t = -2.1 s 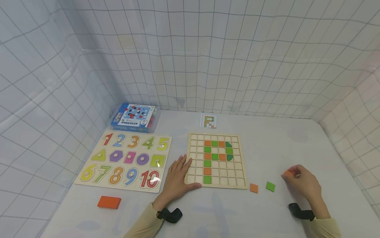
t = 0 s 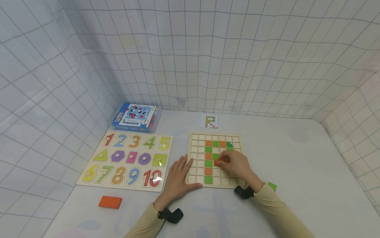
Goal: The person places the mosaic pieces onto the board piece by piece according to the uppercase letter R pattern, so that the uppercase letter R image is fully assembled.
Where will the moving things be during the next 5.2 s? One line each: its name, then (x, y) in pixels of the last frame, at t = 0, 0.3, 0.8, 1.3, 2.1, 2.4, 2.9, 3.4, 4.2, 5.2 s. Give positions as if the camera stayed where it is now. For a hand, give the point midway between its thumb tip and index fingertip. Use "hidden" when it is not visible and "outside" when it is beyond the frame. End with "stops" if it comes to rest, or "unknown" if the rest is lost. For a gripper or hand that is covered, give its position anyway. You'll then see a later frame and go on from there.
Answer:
right hand: (211, 163) (210, 163) (210, 163) (210, 164) (212, 165) (219, 161) (243, 161) (257, 171) (262, 182) (265, 186)

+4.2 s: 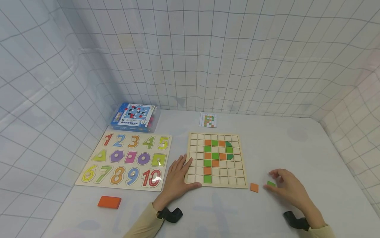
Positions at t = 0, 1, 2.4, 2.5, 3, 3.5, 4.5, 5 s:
green square mosaic tile: (271, 184) (274, 184) (237, 165) (233, 165) (225, 169) stops
right hand: (261, 181) (264, 185) (233, 166) (229, 166) (220, 169) stops

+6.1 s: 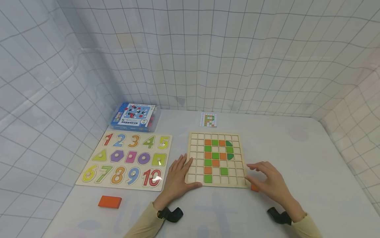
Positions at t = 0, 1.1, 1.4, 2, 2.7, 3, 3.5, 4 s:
orange square mosaic tile: (255, 187) (255, 187) (255, 187) (256, 187) (250, 181) (242, 177) (235, 178) (233, 180)
right hand: (241, 172) (247, 184) (248, 186) (248, 187) (241, 182) (234, 180) (226, 179) (225, 179)

